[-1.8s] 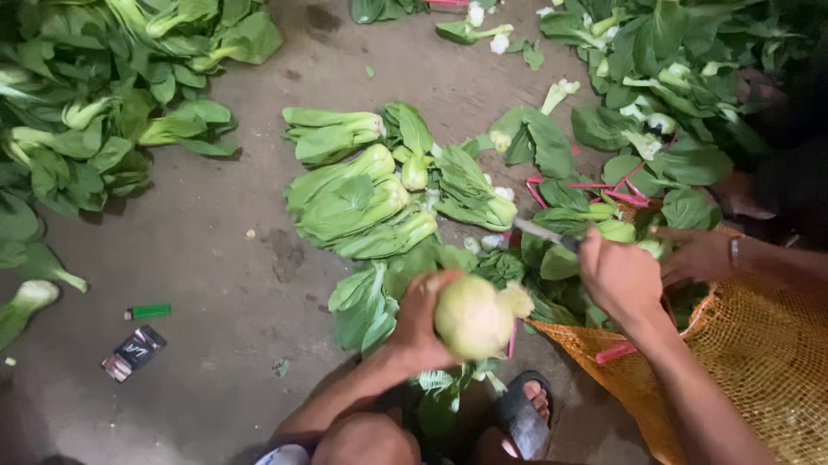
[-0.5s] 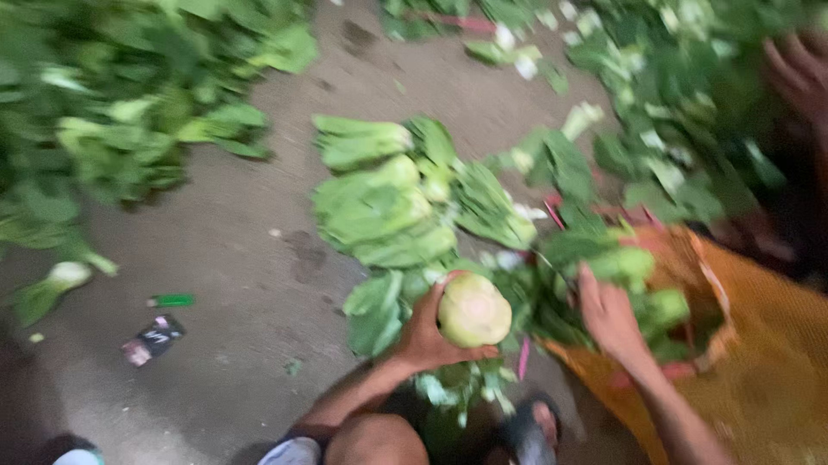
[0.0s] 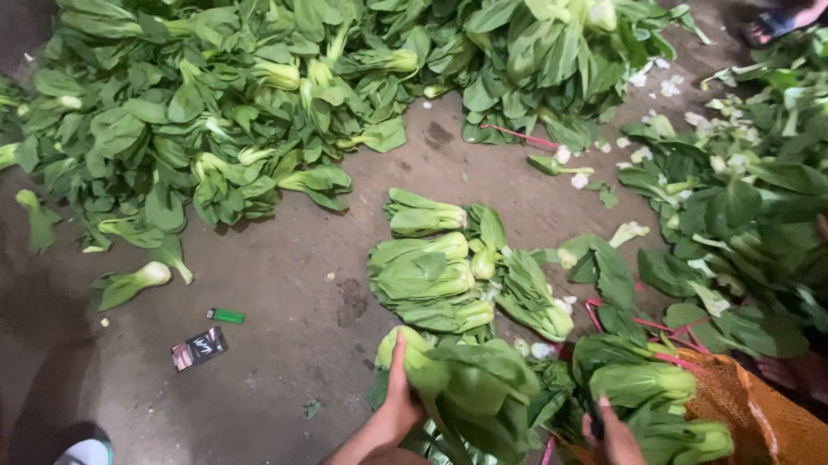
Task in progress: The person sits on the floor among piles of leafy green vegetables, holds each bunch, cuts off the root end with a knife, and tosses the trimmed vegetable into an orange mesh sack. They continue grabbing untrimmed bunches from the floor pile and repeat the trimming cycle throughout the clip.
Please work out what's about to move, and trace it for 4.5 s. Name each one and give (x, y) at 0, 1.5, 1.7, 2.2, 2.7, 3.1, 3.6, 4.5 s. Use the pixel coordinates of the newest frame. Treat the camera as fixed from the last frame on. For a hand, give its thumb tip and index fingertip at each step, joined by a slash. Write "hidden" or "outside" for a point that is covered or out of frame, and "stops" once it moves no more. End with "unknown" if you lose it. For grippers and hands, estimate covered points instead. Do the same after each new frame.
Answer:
knife with black handle: (594, 416) hidden (569, 398) (535, 400) (557, 399) (573, 395) (582, 413) (530, 419)
slender bok choy: (450, 314) (508, 313) (509, 340) (518, 371) (523, 385) (528, 389) (565, 462) (529, 449)
left hand: (398, 336)/(453, 342) (523, 331)/(511, 290) (529, 372)/(518, 324) (538, 408)/(519, 350) (548, 423)/(524, 368) (547, 416)/(536, 366) (515, 383)/(520, 382) (493, 387)/(481, 330)

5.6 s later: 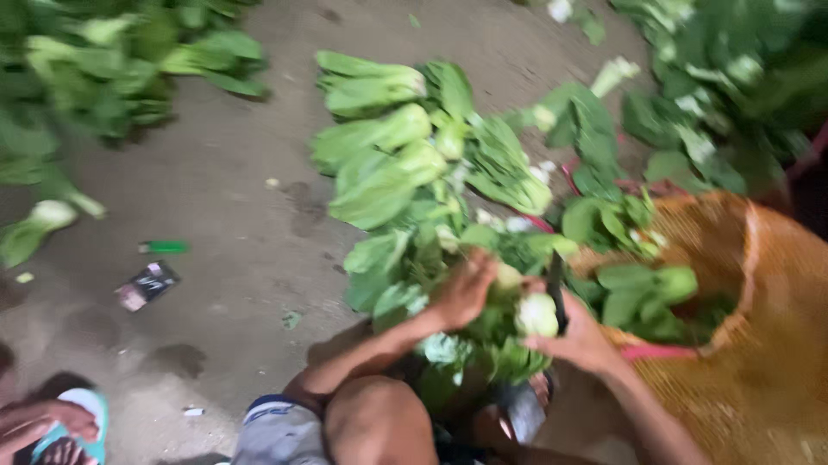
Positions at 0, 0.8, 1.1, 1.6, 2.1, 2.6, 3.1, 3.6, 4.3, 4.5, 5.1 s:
knife with black handle: (556, 287) (577, 248) (552, 267) (544, 301) (525, 326) (539, 314) (552, 320) (541, 318) (552, 316) (553, 321) (556, 309)
slender bok choy: (533, 323) (551, 283) (512, 302) hidden hidden hidden hidden hidden hidden hidden hidden
small bok choy: (502, 282) (509, 265) hidden hidden hidden hidden hidden hidden hidden hidden hidden
bok choy with plump bulb: (449, 121) (449, 121) (449, 121) (449, 121) (449, 121) (481, 150) (514, 267) (525, 293) (521, 305) (523, 311) (531, 311)
left hand: (498, 280)/(496, 265) (510, 279)/(514, 237) (505, 313)/(518, 277) (144, 76)/(173, 11) (477, 148)/(439, 121) (477, 178)/(456, 150) (532, 301)/(516, 228) (533, 328)/(526, 274) (532, 337)/(517, 280) (533, 342)/(519, 289) (529, 324)/(525, 282)
right hand: (526, 340)/(530, 294) (527, 280)/(530, 250) (524, 302)/(526, 277) (529, 320)/(519, 308) (514, 334)/(504, 321) (530, 325)/(514, 318) (572, 319)/(570, 333) (571, 313)/(570, 319) (575, 310)/(578, 328) (576, 312)/(579, 329) (527, 341)/(540, 307)

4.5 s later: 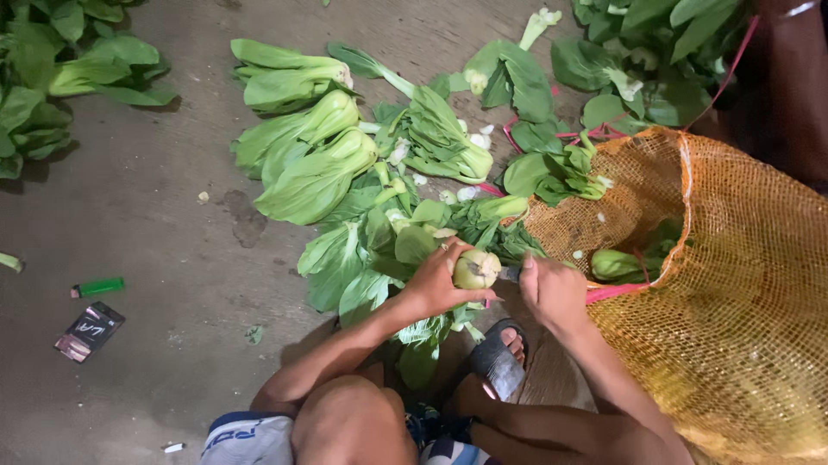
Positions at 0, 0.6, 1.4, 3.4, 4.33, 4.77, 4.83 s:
knife with black handle: (507, 274) (509, 262) (548, 278) (492, 282) (452, 287) (458, 289) (459, 287)
bok choy with plump bulb: (476, 270) (483, 269) (524, 322) (468, 303) (430, 290) stops
small thin bok choy: (499, 208) (499, 208) (513, 207) (394, 260) hidden hidden hidden
left hand: (491, 297)/(471, 250) (484, 282)/(476, 242) (519, 222)/(508, 188) (407, 270)/(404, 246) unknown
right hand: (526, 260)/(533, 276) (485, 298)/(494, 263) (525, 344)/(517, 293) (462, 325)/(476, 278) (436, 320)/(436, 273) (434, 322)/(440, 276) (435, 322)/(442, 277)

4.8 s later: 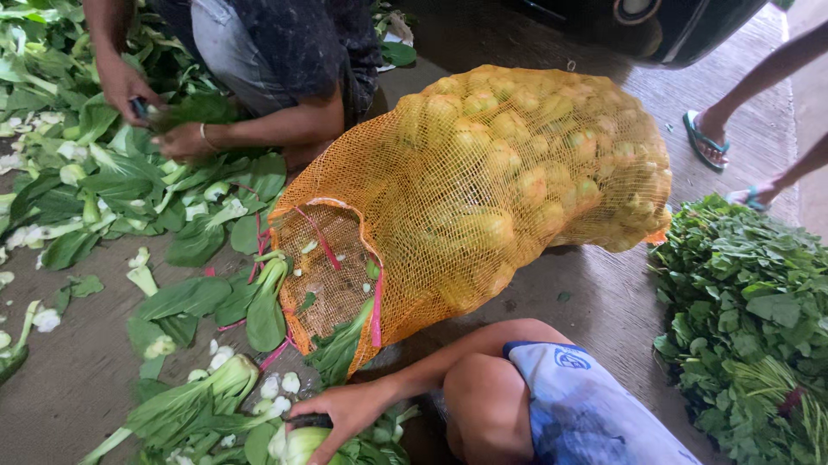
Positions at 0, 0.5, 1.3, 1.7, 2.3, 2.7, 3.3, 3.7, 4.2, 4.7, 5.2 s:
knife with black handle: (304, 421) (298, 419) (309, 422) (310, 349) (313, 352) (315, 371) (307, 362) (296, 388) (300, 420) (300, 417) (305, 387)
bok choy with plump bulb: (308, 447) (303, 446) outside (309, 405) outside hidden hidden hidden hidden hidden hidden
large broad bok choy: outside outside outside outside outside outside outside outside (230, 461) (240, 454) (247, 451)
right hand: outside/(292, 433) outside/(295, 424) (312, 445)/(295, 432) (320, 356)/(312, 350) (322, 359)/(317, 360) (322, 377)/(309, 377) (334, 373)/(322, 375) (320, 387)/(300, 374) (316, 403)/(306, 371) (311, 408)/(313, 368) (310, 395)/(317, 357)

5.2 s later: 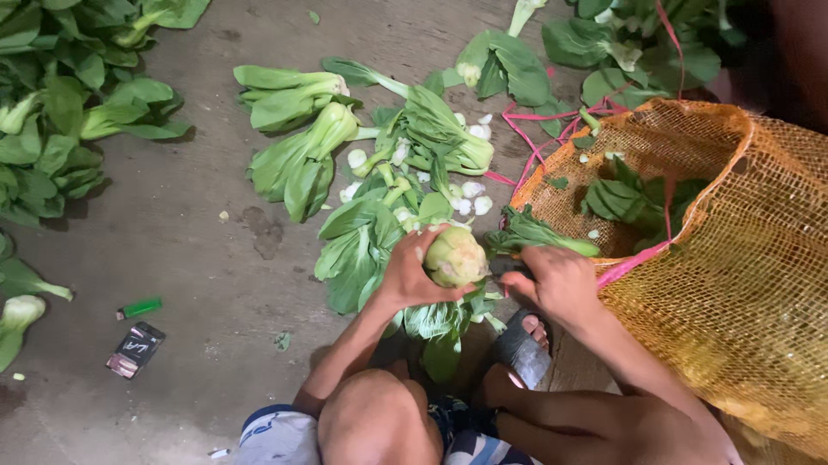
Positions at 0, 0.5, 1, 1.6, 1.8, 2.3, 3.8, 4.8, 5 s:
knife with black handle: (502, 269) (483, 275) (526, 220) (510, 217) (505, 215) hidden (534, 232) (504, 246) (506, 260)
large broad bok choy: (454, 258) (452, 264) (449, 280) (412, 195) hidden hidden hidden hidden hidden
leafy pale green bok choy: (305, 152) (305, 152) (305, 152) (305, 152) (305, 152) (280, 134) (469, 252) hidden hidden
left hand: (469, 290)/(449, 228) (465, 295)/(452, 233) (454, 311)/(450, 249) (337, 137)/(374, 121) outside (357, 119)/(308, 79) (485, 283)/(469, 218) outside (342, 44)/outside
right hand: (501, 280)/(531, 267) (505, 284)/(517, 265) (546, 233)/(564, 243) (526, 233)/(518, 245) (513, 229)/(514, 247) (504, 244)/(497, 254) (537, 253)/(564, 247) (520, 258)/(514, 257) (508, 272)/(503, 281)

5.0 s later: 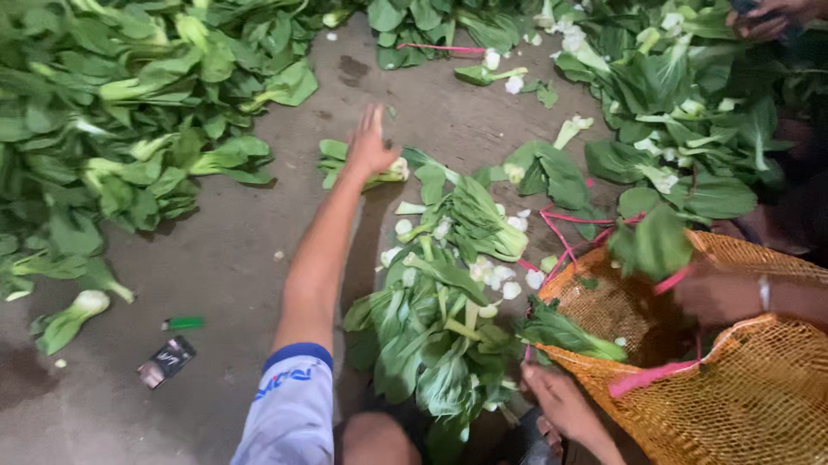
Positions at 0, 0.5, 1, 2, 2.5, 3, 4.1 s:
knife with black handle: (528, 359) (518, 384) (521, 346) (530, 347) (530, 365) (533, 362) (547, 364)
bok choy with splayed stalks: (364, 165) (395, 201) (481, 305) (490, 337) (478, 361) hidden hidden
bok choy with wrinkled leaves: (486, 221) (486, 221) (486, 221) (486, 221) (486, 221) (486, 221) (507, 276)
left hand: (409, 144)/(379, 86) (422, 210)/(398, 175) (495, 330)/(478, 281) (504, 359)/(492, 315) (448, 322)/(464, 328) (337, 83)/(368, 74) (520, 306)/(507, 249)
right hand: (528, 372)/(522, 380) (515, 392)/(514, 380) (536, 363)/(548, 362) (551, 357)/(563, 364) (544, 364)/(534, 378) (543, 354)/(530, 374) (544, 382)/(545, 366)

